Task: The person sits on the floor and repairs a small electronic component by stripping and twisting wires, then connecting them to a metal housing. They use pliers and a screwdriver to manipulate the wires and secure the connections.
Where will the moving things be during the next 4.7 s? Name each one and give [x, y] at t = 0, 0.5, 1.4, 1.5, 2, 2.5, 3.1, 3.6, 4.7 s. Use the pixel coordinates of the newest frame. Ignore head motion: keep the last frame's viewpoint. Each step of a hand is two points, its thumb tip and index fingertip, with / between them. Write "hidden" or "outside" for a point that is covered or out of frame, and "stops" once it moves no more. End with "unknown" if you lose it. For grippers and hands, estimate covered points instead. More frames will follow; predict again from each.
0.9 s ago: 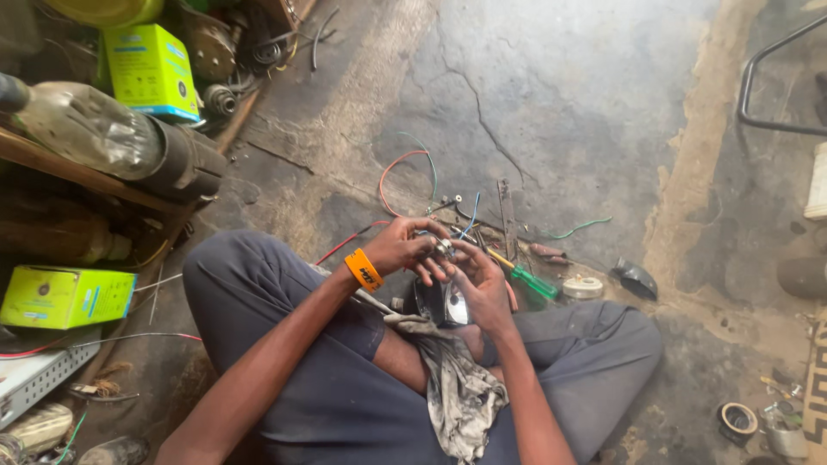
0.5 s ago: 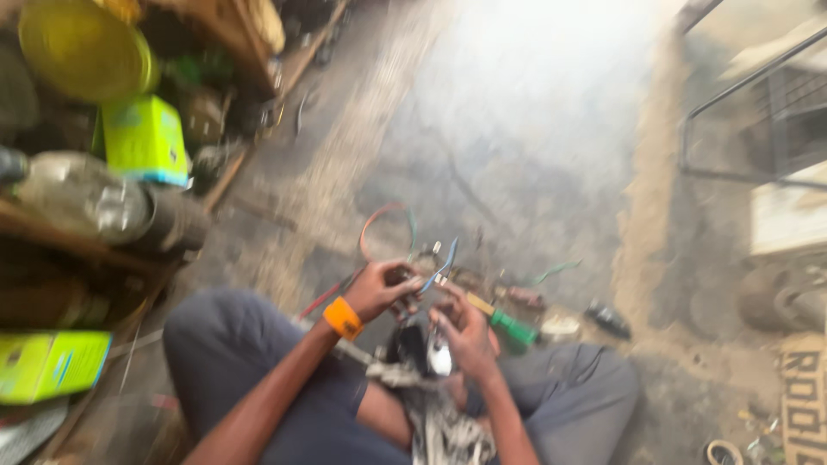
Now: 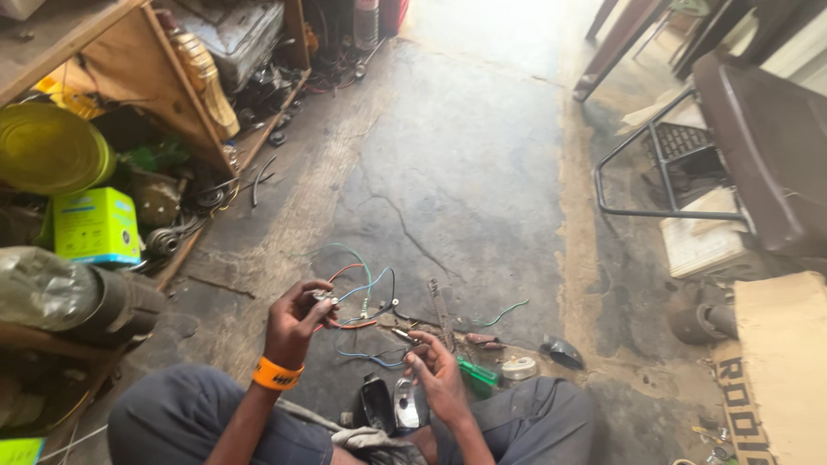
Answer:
metal bulb holder with red and blue wires: [322, 300] [258, 285] [335, 370] stops
left hand: [327, 301]/[330, 288] [249, 283]/[262, 271] [336, 371]/[332, 350] [338, 369]/[334, 349] [344, 400]/[340, 383] [346, 400]/[349, 387] [358, 373]/[347, 365] [348, 371]/[346, 357] [348, 331]/[346, 323]
right hand: [409, 356]/[410, 334] [409, 354]/[409, 336] [404, 368]/[401, 349] [402, 369]/[399, 351] [399, 374]/[394, 360] [394, 380]/[389, 367] [394, 385]/[390, 372] [392, 388]/[389, 375] [368, 365]/[364, 352]

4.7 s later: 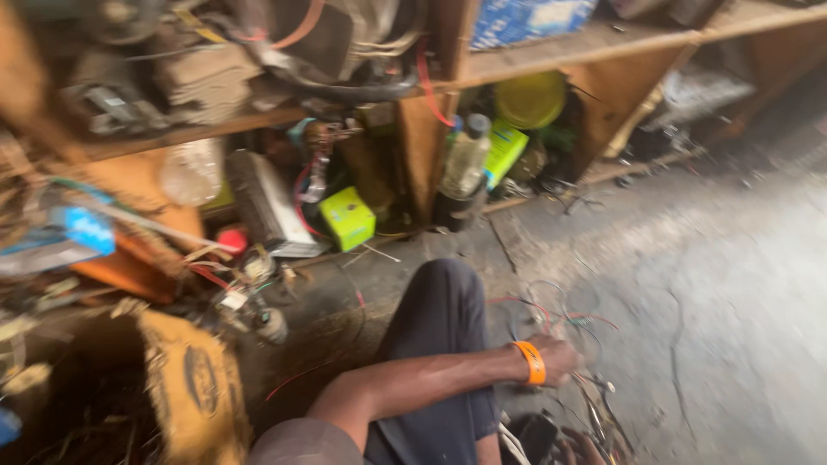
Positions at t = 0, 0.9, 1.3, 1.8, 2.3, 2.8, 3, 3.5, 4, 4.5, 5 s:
black plastic lamp housing: [534, 434] [534, 434] [534, 434] [534, 434] [534, 434] [534, 434] [534, 434] [534, 434] [556, 434] [579, 434] [601, 434]
left hand: [567, 372]/[569, 365] [432, 248]/[434, 249] [353, 275]/[356, 276] [384, 293]/[382, 290] [398, 296]/[393, 304] [495, 289]/[471, 253] [503, 285]/[475, 264] [502, 283]/[482, 268] [560, 427]/[558, 401] [569, 429]/[571, 421] [606, 414]/[599, 396]
right hand: [552, 411]/[554, 398] [540, 417]/[548, 404] [543, 417]/[554, 404] [551, 419]/[563, 406] [570, 433]/[572, 419] [570, 444]/[571, 427] [566, 447]/[565, 430] [562, 446]/[563, 433] [581, 454]/[582, 442] [578, 448]/[581, 434] [595, 446]/[589, 436]

